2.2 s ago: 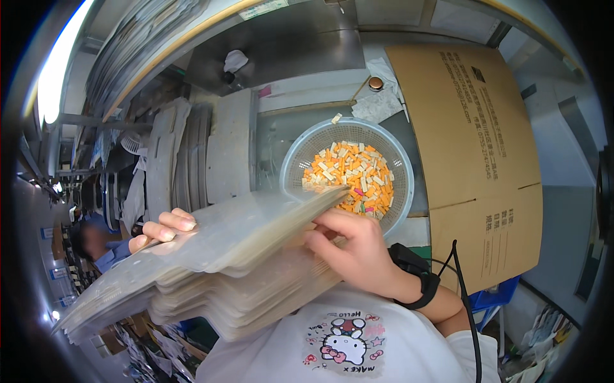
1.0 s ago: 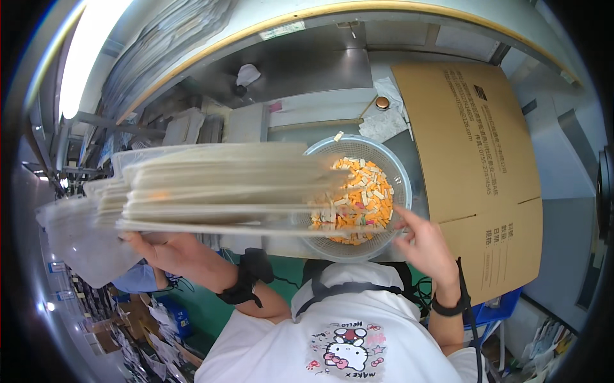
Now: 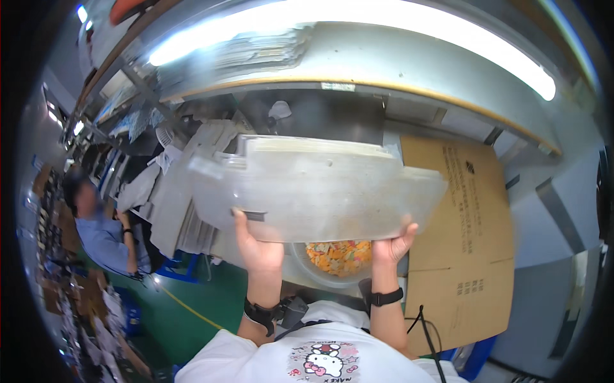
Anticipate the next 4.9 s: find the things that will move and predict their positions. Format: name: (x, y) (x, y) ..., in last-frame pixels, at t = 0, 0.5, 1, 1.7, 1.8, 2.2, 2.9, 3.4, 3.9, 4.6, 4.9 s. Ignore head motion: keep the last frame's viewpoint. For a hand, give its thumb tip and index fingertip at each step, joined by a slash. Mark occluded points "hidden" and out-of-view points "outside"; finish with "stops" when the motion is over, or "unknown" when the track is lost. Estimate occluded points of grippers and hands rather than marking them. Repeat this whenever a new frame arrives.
stack of translucent plastic sheets: (319, 191) (375, 197) (384, 234) (381, 236) (383, 239) (389, 240) (405, 256) (453, 265) (396, 252) (415, 261) (455, 274)
left hand: (233, 210)/(244, 192) (254, 211)/(282, 184) (308, 226)/(329, 221) (315, 253)/(320, 246) (317, 253)/(322, 246) (315, 258)/(327, 249) (345, 269)/(347, 246) (339, 254)/(343, 253) (314, 259)/(318, 253) (361, 255)/(366, 251) (341, 266)/(345, 257)
right hand: (415, 226)/(401, 202) (519, 261)/(520, 221) (558, 202)/(548, 168) (584, 163)/(552, 163) (588, 164)/(558, 164) (596, 173)/(571, 169) (597, 193)/(574, 191) (597, 189)/(575, 186) (600, 196)/(579, 191) unknown

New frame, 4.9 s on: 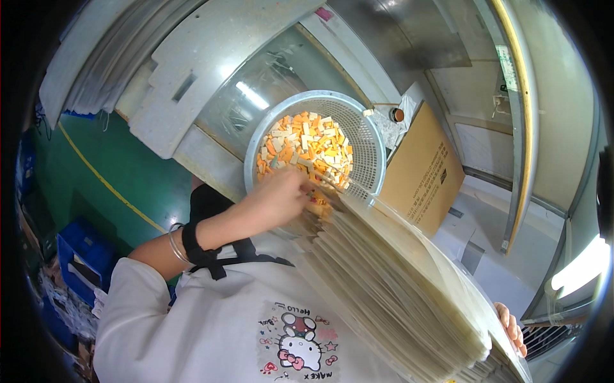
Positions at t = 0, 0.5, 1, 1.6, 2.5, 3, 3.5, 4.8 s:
stack of translucent plastic sheets: (408, 287) (420, 292) (426, 305) (430, 309) (421, 305) (417, 300) (412, 291) (471, 264)
blue colander of orange and beige pieces: (314, 155) (314, 155) (314, 155) (314, 155) (314, 155) (314, 155) (314, 155) (326, 108)
left hand: (303, 211)/(309, 197) (283, 156)/(283, 120) (347, 258)/(364, 222) (377, 346)/(407, 295) (387, 242)/(394, 231) (390, 225)/(386, 217) (417, 208)/(423, 204) (276, 122)/(271, 121)
right hand: (520, 351)/(520, 347) (518, 353)/(522, 354) (509, 359)/(512, 358) (506, 360)/(515, 361) (509, 359)/(510, 353) (488, 372)/(513, 357) (491, 363)/(510, 355) (503, 331)/(517, 315)

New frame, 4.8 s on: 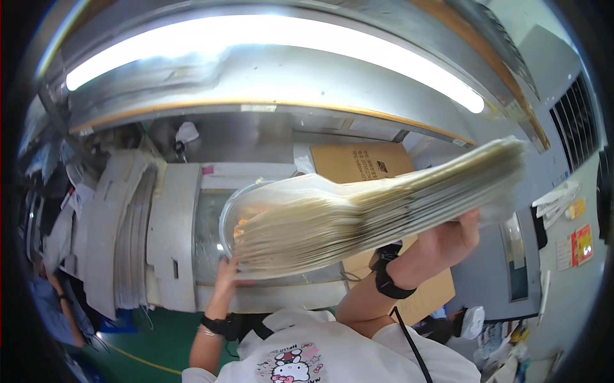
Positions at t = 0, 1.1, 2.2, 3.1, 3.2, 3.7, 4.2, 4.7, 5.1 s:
stack of translucent plastic sheets: (360, 215) (311, 264) (311, 263) (295, 265) (293, 265) (285, 254) (280, 267) (282, 279) (285, 276)
blue colander of orange and beige pieces: (259, 218) (264, 191) stops
left hand: (236, 251)/(238, 252) (231, 266)/(260, 269) (247, 270)/(251, 266) (234, 282)/(228, 275) (233, 285)/(228, 276) (218, 280)/(209, 267) (212, 278)/(213, 276) (210, 272)/(211, 274) (209, 275)/(213, 280)
right hand: (477, 206)/(477, 178) (377, 247)/(380, 241) (374, 248)/(365, 259) (364, 272)/(365, 267) (364, 274)/(365, 268) (357, 274)/(359, 263) (364, 277)/(365, 268) (366, 280)/(366, 280) (365, 279)/(367, 275)

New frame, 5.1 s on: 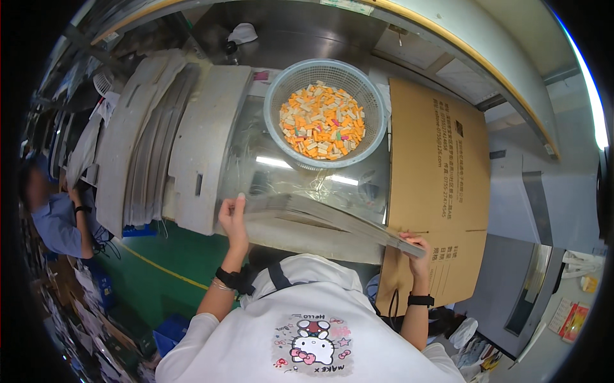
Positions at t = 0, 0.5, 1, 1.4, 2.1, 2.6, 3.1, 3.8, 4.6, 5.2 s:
stack of translucent plastic sheets: (321, 217) (332, 213) (335, 212) (332, 215) (323, 206) (325, 210) (333, 225) (330, 233) (326, 222) (330, 218)
left hand: (236, 198)/(240, 204) (240, 211)/(247, 217) (237, 210)/(242, 216) (227, 196)/(234, 199) (240, 217)/(241, 203) (254, 224)/(254, 203) (253, 232)/(253, 215) (242, 243)/(246, 227) (247, 243)/(250, 227) (249, 223)/(246, 211)
right hand: (403, 246)/(406, 242) (418, 231)/(416, 225) (420, 230)/(412, 233) (421, 228)/(413, 226) (407, 246)/(408, 236) (403, 238)/(415, 223) (414, 242)/(423, 234) (400, 240)/(406, 230) (400, 239)/(406, 225) (409, 224)/(414, 213)

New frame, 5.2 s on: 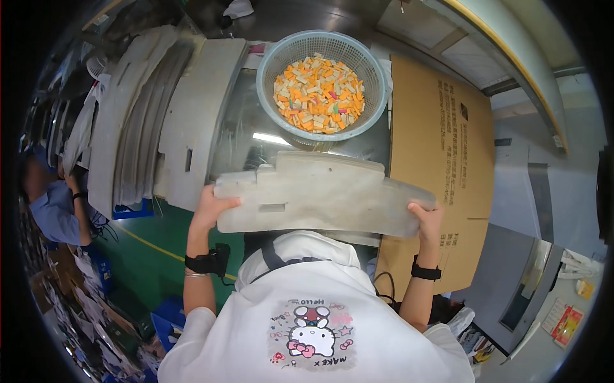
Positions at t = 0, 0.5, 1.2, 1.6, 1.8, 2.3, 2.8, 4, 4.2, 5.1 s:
stack of translucent plastic sheets: (324, 196) (320, 198) (323, 199) (327, 199) (325, 197) (326, 195) (323, 191) (331, 178) (332, 182) (323, 197)
left hand: (240, 202)/(238, 189) (232, 189)/(239, 183) (242, 197)/(230, 167) (240, 200)/(251, 171) (240, 194)/(250, 174) (232, 189)/(245, 182) (228, 180)/(228, 169) (237, 189)/(230, 180) (228, 199)/(224, 190) (234, 200)/(230, 186)
right hand: (409, 206)/(414, 195) (396, 203)/(404, 187) (411, 226)/(423, 199) (409, 230)/(403, 209) (409, 228)/(404, 209) (416, 217)/(410, 203) (416, 202)/(416, 189) (400, 206)/(411, 195) (402, 211)/(412, 199) (393, 202)/(406, 182)

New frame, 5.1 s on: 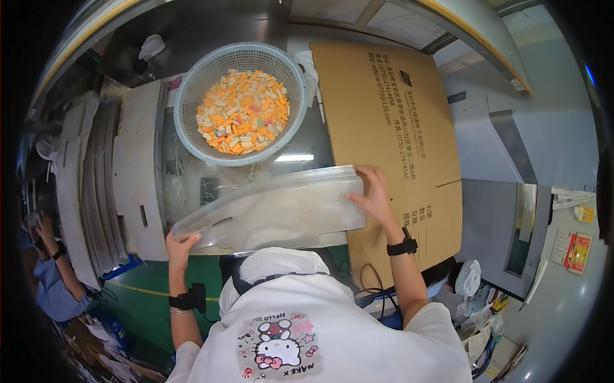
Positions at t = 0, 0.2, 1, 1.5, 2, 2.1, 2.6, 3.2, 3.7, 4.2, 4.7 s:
small beige rectangular piece: hidden hidden (347, 193) (351, 192) (343, 172) (327, 152) hidden hidden hidden hidden hidden
left hand: (197, 236)/(190, 224) (197, 237)/(191, 224) (272, 223)/(275, 183) (281, 239)/(297, 209) (278, 250)/(292, 218) (277, 251)/(293, 220) (274, 258)/(291, 232) (277, 245)/(292, 217) (262, 218)/(263, 190) (245, 231)/(249, 216) (243, 201)/(230, 182)
right hand: (351, 194)/(358, 170) (349, 191)/(352, 172) (341, 234)/(348, 227) (353, 199)/(351, 189) (347, 177)/(345, 169) (335, 158)/(331, 147) (318, 185)/(307, 166) (309, 199)/(310, 175) (312, 219)/(316, 203) (321, 226)/(323, 213) (305, 190)/(314, 170)

